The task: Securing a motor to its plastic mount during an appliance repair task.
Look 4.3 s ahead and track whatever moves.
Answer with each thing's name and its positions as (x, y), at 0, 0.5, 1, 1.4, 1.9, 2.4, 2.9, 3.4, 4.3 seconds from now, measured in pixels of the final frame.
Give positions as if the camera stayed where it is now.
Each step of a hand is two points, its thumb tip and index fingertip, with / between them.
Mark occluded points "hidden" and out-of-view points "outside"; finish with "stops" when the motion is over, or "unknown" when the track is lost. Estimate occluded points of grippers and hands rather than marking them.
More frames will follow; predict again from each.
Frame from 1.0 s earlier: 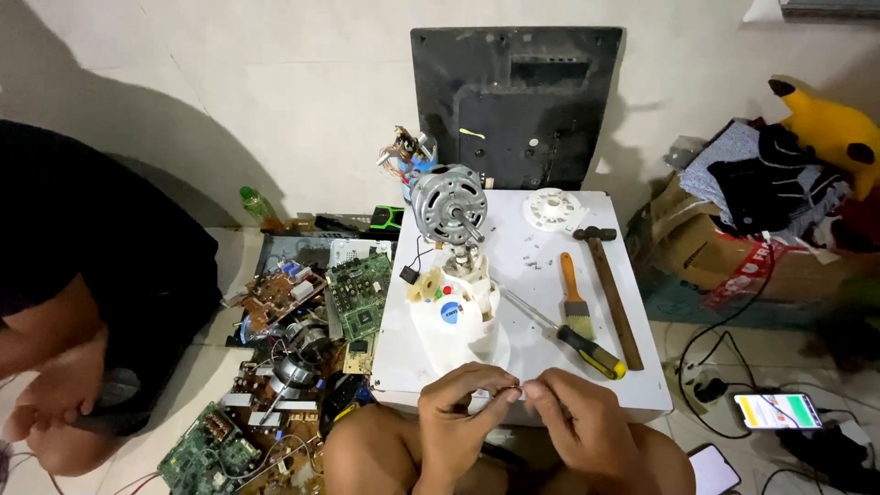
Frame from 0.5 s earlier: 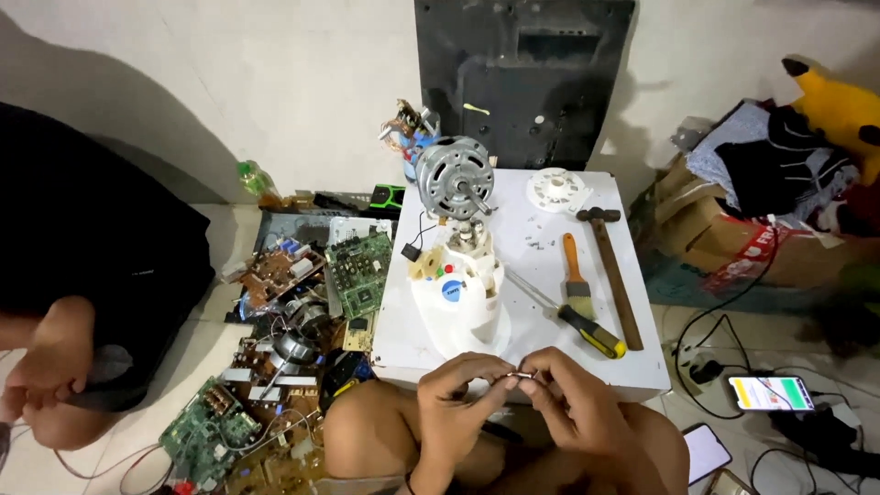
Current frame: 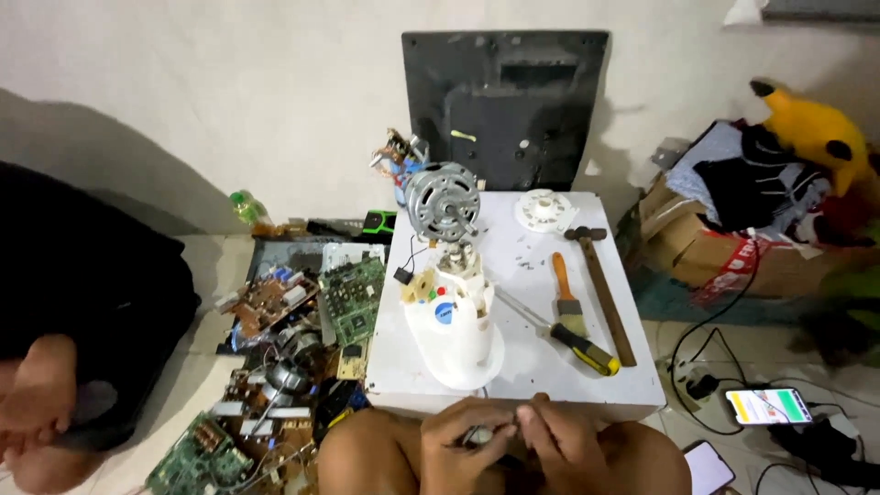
long screwdriver with black and yellow handle: (557, 331) (557, 331) (557, 331) (550, 328) (599, 315) (638, 294) (598, 269) (674, 221) (602, 262)
round silver fan motor: (444, 201) (444, 201) (444, 201) (444, 201) (434, 207) (423, 205) (420, 207) (424, 206) (429, 208)
small metal screw: (518, 422) (506, 417) (542, 287) (533, 288) (533, 288) (533, 288) (533, 288) hidden hidden
left hand: (514, 422)/(512, 420) (506, 421)/(506, 410) (426, 350)/(431, 332) (396, 216)/(392, 190) (398, 197)/(403, 181) (419, 216)/(392, 182) (418, 218)/(391, 183) (426, 219)/(394, 185) (432, 219)/(395, 177)
right hand: (548, 434)/(542, 406) (517, 414)/(511, 419) (545, 286)/(544, 296) (549, 308)/(555, 293) (617, 336)/(622, 318) (748, 356)/(725, 294) (731, 327)/(703, 255) (770, 240)/(759, 235) (736, 327)/(703, 257)

